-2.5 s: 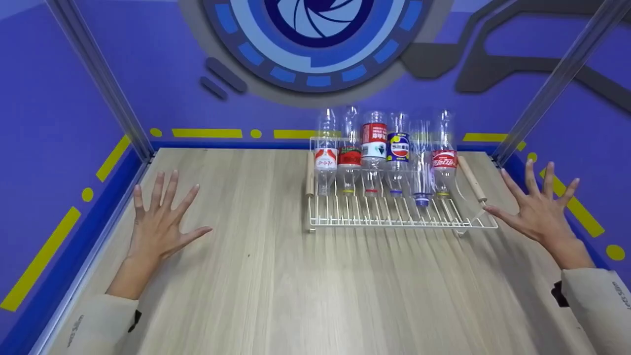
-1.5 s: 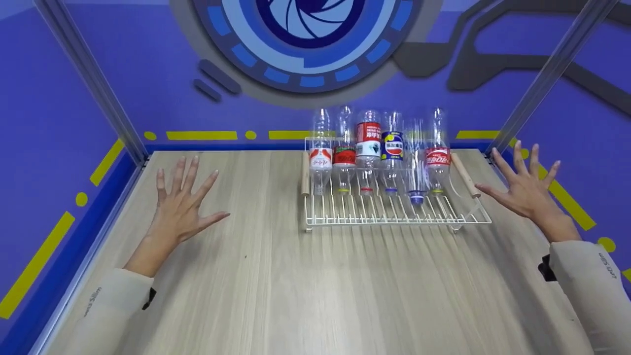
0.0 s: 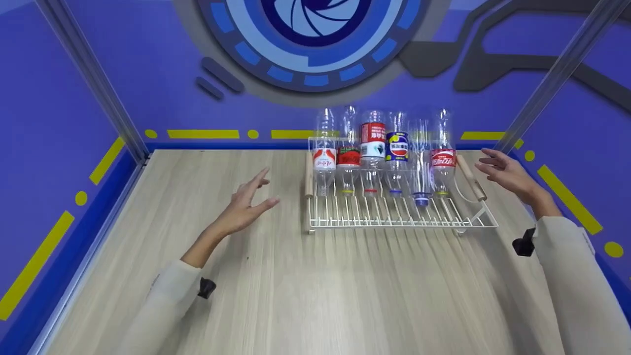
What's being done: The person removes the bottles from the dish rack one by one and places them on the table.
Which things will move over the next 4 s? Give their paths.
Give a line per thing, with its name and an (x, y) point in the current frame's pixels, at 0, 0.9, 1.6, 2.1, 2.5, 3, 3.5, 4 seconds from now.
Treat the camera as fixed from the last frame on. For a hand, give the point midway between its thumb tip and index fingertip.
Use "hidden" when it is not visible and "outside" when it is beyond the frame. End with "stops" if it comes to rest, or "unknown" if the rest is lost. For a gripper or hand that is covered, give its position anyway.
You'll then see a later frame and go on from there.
empty Coca-Cola bottle: (443, 156) (443, 156) (442, 154) (445, 151) (449, 145) (452, 140) (453, 144) (423, 162)
left hand: (276, 188) (315, 199) stops
right hand: (480, 161) (455, 152) (447, 156) (450, 151) (456, 144) (460, 142) (463, 144) (436, 160)

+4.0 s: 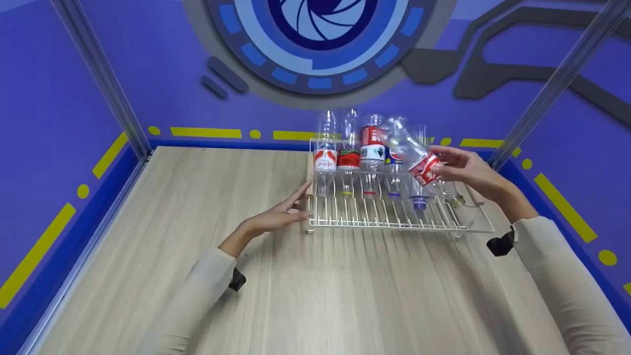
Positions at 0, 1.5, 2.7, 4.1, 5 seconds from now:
empty Coca-Cola bottle: (422, 166) (378, 219) (354, 208) (289, 154) (271, 164)
left hand: (314, 200) (345, 223) (323, 212) (274, 186) (277, 190)
right hand: (434, 164) (385, 219) (417, 193) (473, 184) (473, 188)

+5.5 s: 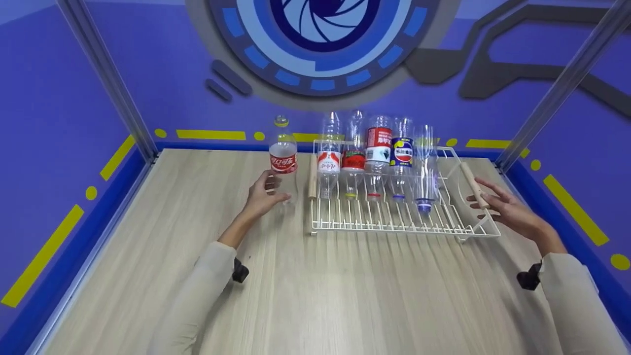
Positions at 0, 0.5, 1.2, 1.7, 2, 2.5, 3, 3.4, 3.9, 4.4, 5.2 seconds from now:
left hand: (289, 188) (293, 185) (298, 180) (291, 181) (281, 186) (299, 201) (318, 203) stops
right hand: (481, 191) (482, 191) (480, 191) (480, 191) (479, 191) (480, 190) (481, 191) (481, 188) (458, 175) (437, 190) (435, 185)

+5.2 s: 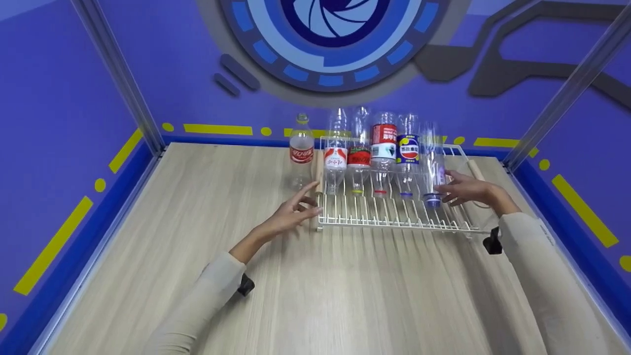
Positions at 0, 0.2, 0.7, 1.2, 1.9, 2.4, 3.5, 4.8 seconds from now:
clear Ganten bottle with purple neck: (433, 165) (435, 162) (442, 154) (460, 138) (429, 136) (397, 171) (379, 196) (354, 189)
left hand: (322, 198) (322, 198) (322, 198) (322, 198) (322, 198) (323, 199) (344, 201) (324, 196)
right hand: (442, 183) (446, 179) (455, 168) (478, 152) (457, 162) (438, 173) (419, 192) (438, 183)

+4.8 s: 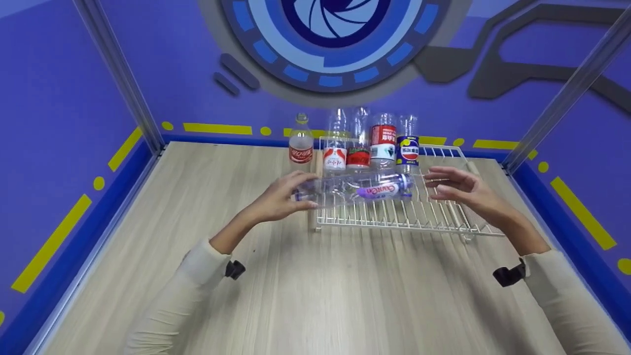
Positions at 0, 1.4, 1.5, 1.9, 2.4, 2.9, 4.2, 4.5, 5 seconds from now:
clear Ganten bottle with purple neck: (353, 189) (258, 146) (259, 147) (261, 152) (268, 154) (273, 153) stops
left hand: (322, 196) (266, 176) (266, 177) (270, 175) (274, 179) (279, 176) (271, 191) (286, 198) (320, 197)
right hand: (436, 184) (490, 187) (487, 188) stops

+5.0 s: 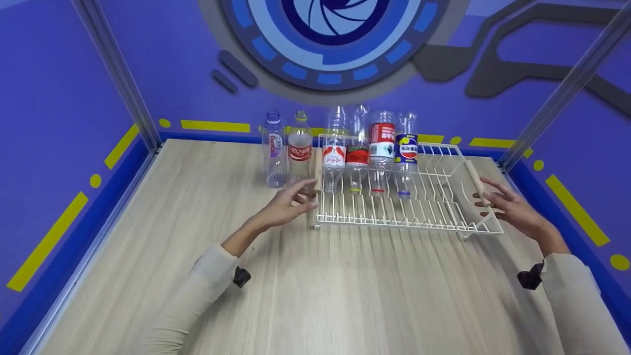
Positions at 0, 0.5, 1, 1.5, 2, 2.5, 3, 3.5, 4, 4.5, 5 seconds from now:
empty Pepsi bottle with blue and yellow label: (405, 154) (405, 154) (405, 154) (405, 154) (405, 154) (406, 154) (413, 153) (421, 146) (428, 142) (438, 130) (400, 152)
right hand: (485, 190) (485, 187) (468, 164) (428, 177) (414, 171) (414, 173) (424, 170) (436, 159) (453, 150) (465, 149) (433, 163)

